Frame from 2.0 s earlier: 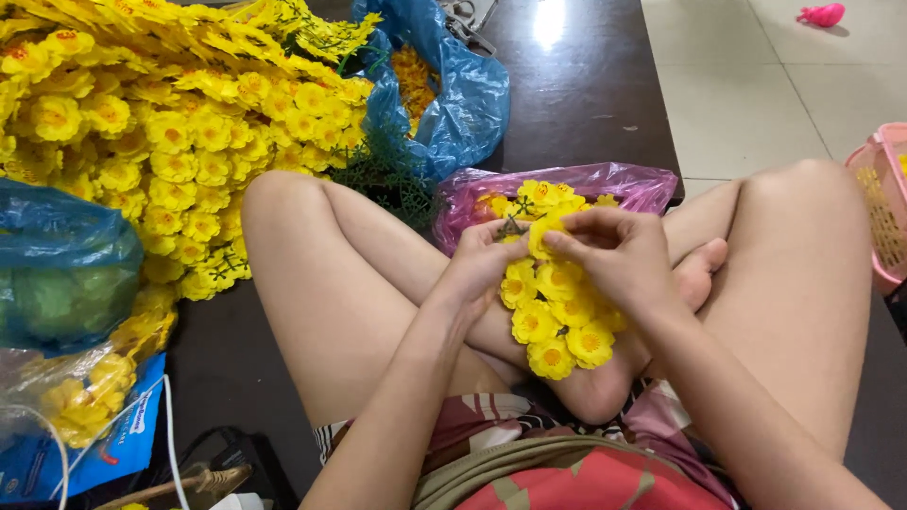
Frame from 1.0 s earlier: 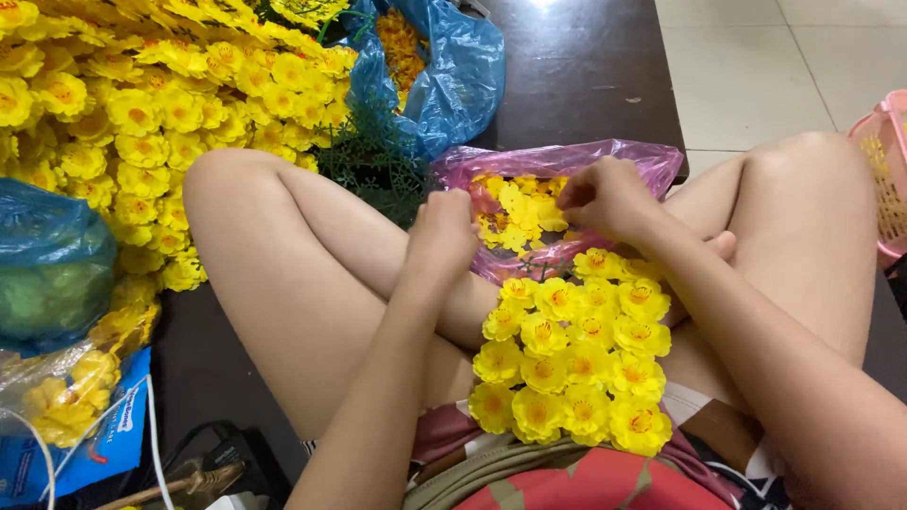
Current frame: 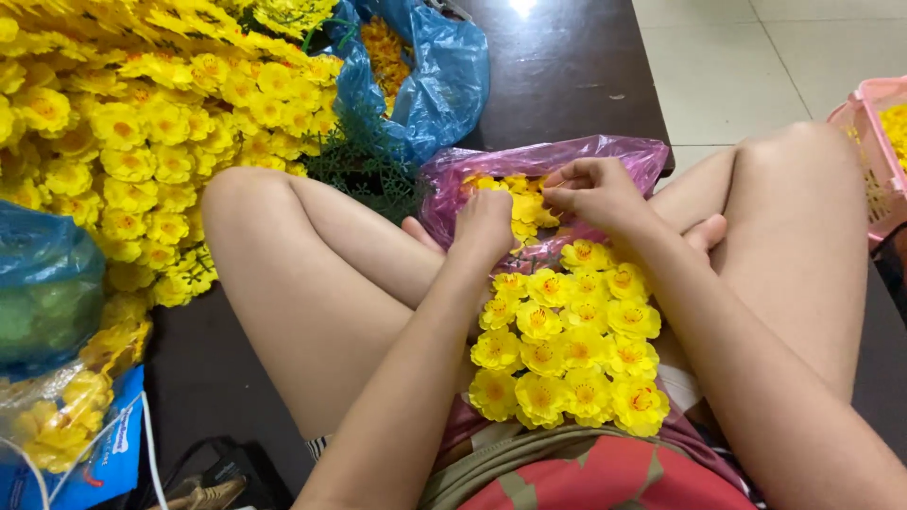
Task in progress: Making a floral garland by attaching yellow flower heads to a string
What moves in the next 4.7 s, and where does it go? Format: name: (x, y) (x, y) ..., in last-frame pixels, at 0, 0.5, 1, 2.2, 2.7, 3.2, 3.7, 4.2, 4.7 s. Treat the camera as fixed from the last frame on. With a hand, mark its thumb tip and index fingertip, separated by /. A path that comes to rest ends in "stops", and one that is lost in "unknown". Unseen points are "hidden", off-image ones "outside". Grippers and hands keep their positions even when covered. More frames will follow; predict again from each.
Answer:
left hand: (517, 248)/(506, 219) (508, 238)/(516, 233) (517, 207)/(511, 202) (511, 192)/(504, 187) (521, 188)/(521, 179) (521, 190)/(527, 178) (526, 186)/(529, 180) (528, 189)/(526, 180) (285, 154)/(220, 151)
right hand: (545, 194)/(548, 181) (542, 196)/(543, 185) (542, 191)/(542, 183) (528, 205)/(535, 190) (523, 206)/(533, 194) (527, 205)/(535, 192) (527, 202)/(541, 188) (521, 201)/(524, 185) (531, 190)/(536, 172)

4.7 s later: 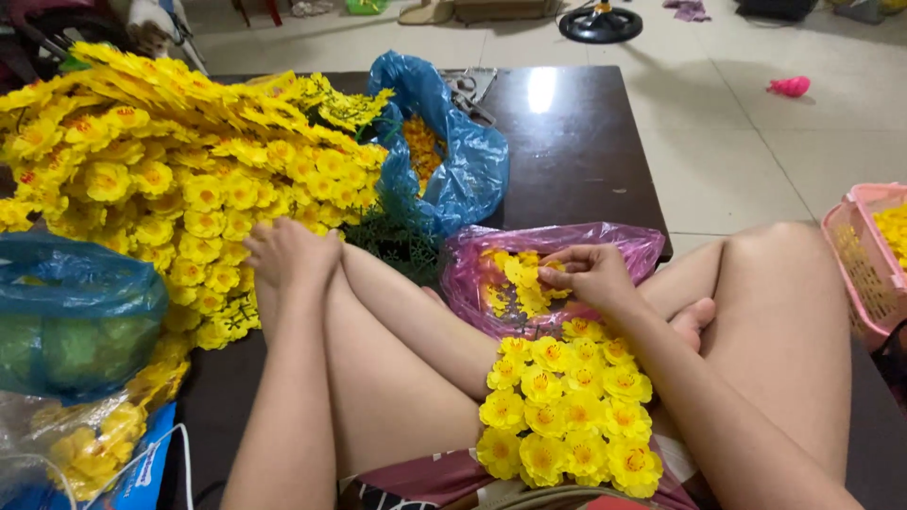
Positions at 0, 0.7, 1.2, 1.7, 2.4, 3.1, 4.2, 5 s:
yellow flower head: hidden hidden (611, 247) (590, 248) (545, 257) (550, 258) (546, 262) (557, 262)
left hand: (336, 233)/(284, 228) (337, 245)/(295, 230) (534, 277)/(536, 269) (542, 264)/(546, 263) (536, 257)/(531, 249) (540, 260)/(542, 248) (537, 260)/(539, 255) (544, 267)/(542, 256)
right hand: (540, 272)/(544, 257) (542, 271)/(547, 255) (596, 242)/(606, 240) (574, 245)/(578, 241) (538, 280)/(544, 264) (545, 267)/(555, 255) (546, 273)/(558, 263) (541, 262)/(547, 252)

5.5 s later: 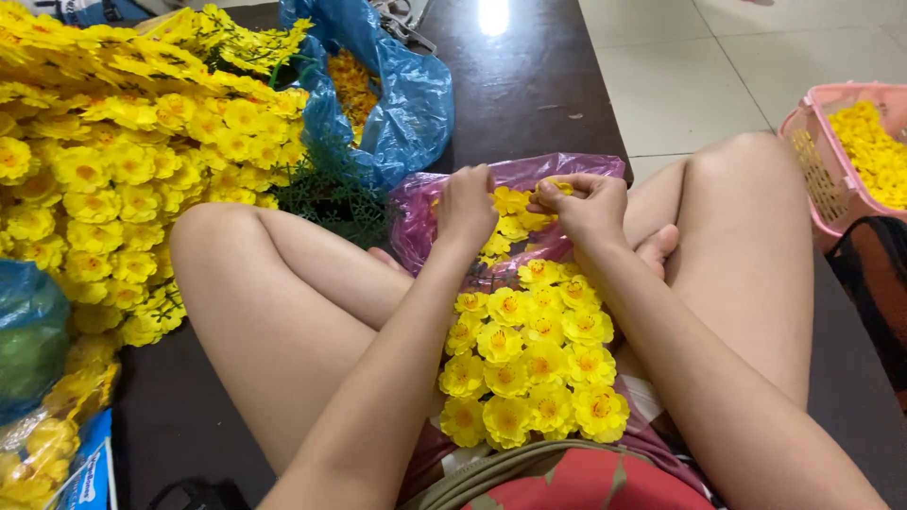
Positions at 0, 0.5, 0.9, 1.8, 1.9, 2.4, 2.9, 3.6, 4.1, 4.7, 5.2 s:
yellow flower head: (557, 190) (550, 184) (537, 190) (534, 187) (535, 186) (532, 184) (533, 189) (538, 178) stops
left hand: (490, 204)/(491, 197) (504, 184)/(494, 173) (508, 205)/(505, 195) (496, 201)/(503, 200) (496, 203)/(504, 201) (497, 206)/(495, 195) (505, 212)/(498, 197) (505, 211)/(502, 206) (511, 206)/(506, 202) stops
right hand: (541, 181)/(543, 179) (533, 177)/(540, 169) (511, 200)/(525, 175) (508, 202)/(526, 183) (508, 200)/(523, 179) (504, 198)/(520, 179) (504, 214)/(521, 191) (509, 191)/(517, 176) stops

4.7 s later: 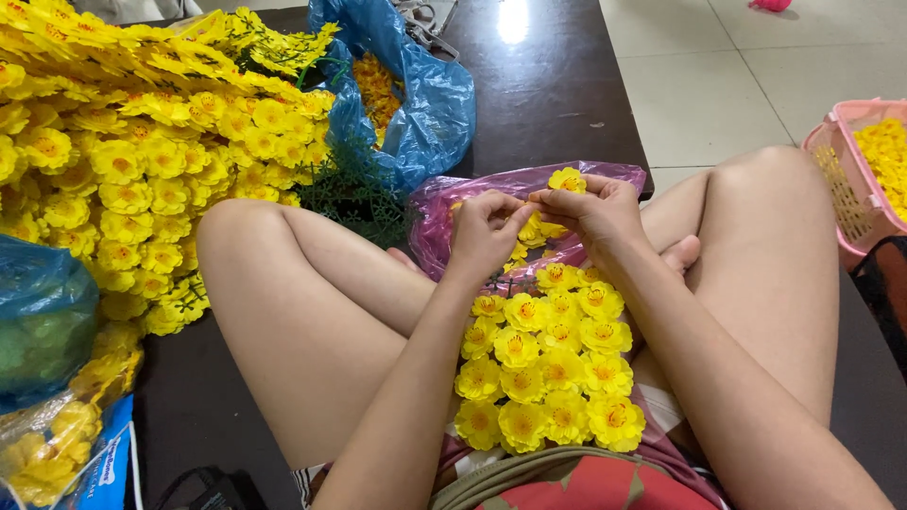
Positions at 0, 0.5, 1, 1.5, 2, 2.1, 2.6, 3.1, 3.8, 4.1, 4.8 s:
yellow flower head: (567, 181) (567, 182) (568, 183) (565, 183) (551, 194) (552, 194) (554, 195) (550, 198) (568, 188) (557, 193) (558, 192)
yellow petal layer: hidden hidden hidden hidden hidden hidden hidden hidden (541, 197) (530, 206) (519, 204)
left hand: (531, 211)/(531, 207) (534, 210)/(533, 208) (533, 211)/(532, 207) (531, 213)/(529, 215) (526, 224)/(521, 229) (522, 223)/(521, 230) (527, 226)/(524, 230) (524, 229)/(520, 234) (525, 211)/(522, 209) (520, 208)/(519, 207) (511, 206)/(506, 202)
right hand: (536, 194)/(544, 180) (537, 196)/(546, 182) (537, 196)/(546, 181) (535, 198)/(542, 185) (524, 206)/(536, 195) (523, 206)/(536, 193) (526, 206)/(539, 194) (524, 210)/(537, 197) (540, 204)/(554, 189) (524, 221)/(546, 192) (531, 212)/(552, 188)

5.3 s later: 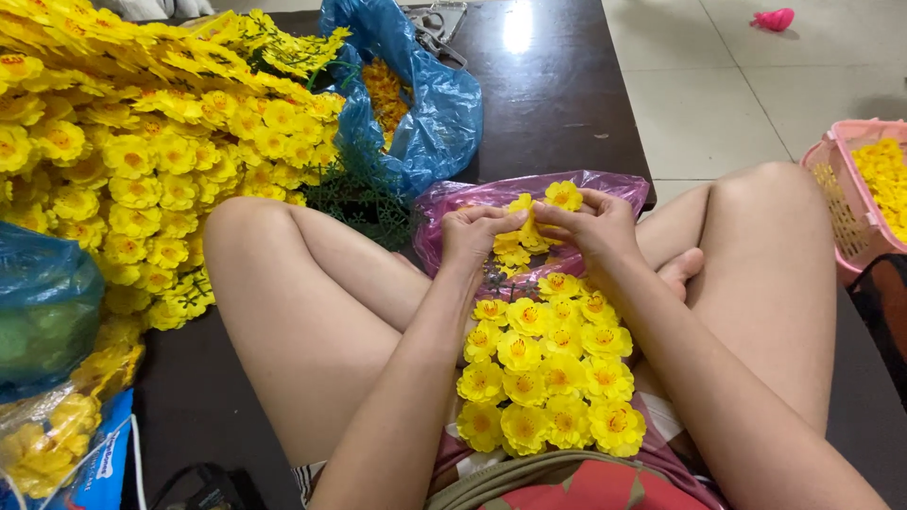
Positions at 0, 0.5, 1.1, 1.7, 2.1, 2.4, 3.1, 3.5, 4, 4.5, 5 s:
yellow flower head: (563, 197) (565, 201) (589, 196) (566, 193) (555, 199) (528, 214) (528, 212) (530, 219) (536, 218) (537, 218) (550, 226)
yellow petal layer: (522, 210) (533, 217) (494, 201) (524, 220) (507, 209) (503, 202) (522, 200) hidden hidden hidden hidden
left hand: (523, 214)/(509, 210) (546, 234)/(531, 223) (496, 197)/(485, 204) (526, 198)/(519, 207) (506, 199)/(498, 203) (510, 198)/(503, 199) (523, 196)/(521, 192) (527, 204)/(525, 197) (532, 217)/(531, 208) (511, 202)/(517, 193) (528, 279)/(530, 267)
right hand: (533, 209)/(557, 192) (533, 221)/(558, 197) (560, 221)/(585, 191) (534, 212)/(557, 185) (536, 191)/(536, 185) (517, 219)/(511, 198) (527, 218)/(529, 206) (532, 221)/(533, 211) (542, 230)/(542, 220) (515, 230)/(523, 212) (532, 235)/(537, 217)

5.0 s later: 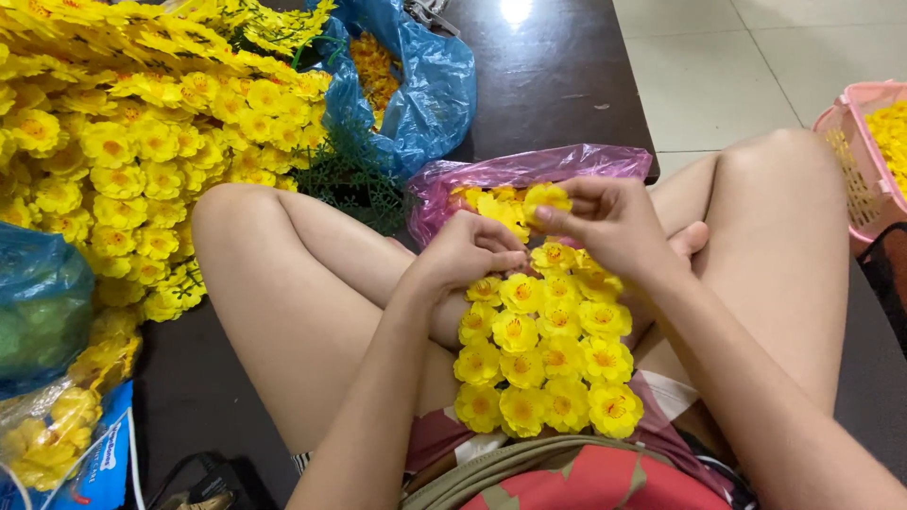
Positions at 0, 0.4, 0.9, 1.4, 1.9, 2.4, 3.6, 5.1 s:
yellow flower garland panel: (547, 346) (538, 327) (536, 327) (538, 329) (536, 333) (543, 342) stops
yellow flower head: (547, 204) (523, 243) (523, 238) (530, 241) (528, 247) (531, 265) stops
left hand: (524, 260)/(526, 247) (510, 228)/(505, 216) (518, 226)/(519, 211) (522, 228)/(526, 216) (525, 236)/(522, 228) (515, 253)/(524, 251) (585, 174)/(587, 175) (513, 184)/(506, 158)
right hand: (527, 214)/(532, 195) (526, 252)/(525, 237) (528, 236)/(533, 234) (532, 236)/(539, 240) (528, 245)/(541, 243) (566, 202)/(560, 190) (616, 147)/(612, 146) (563, 185)/(565, 170)

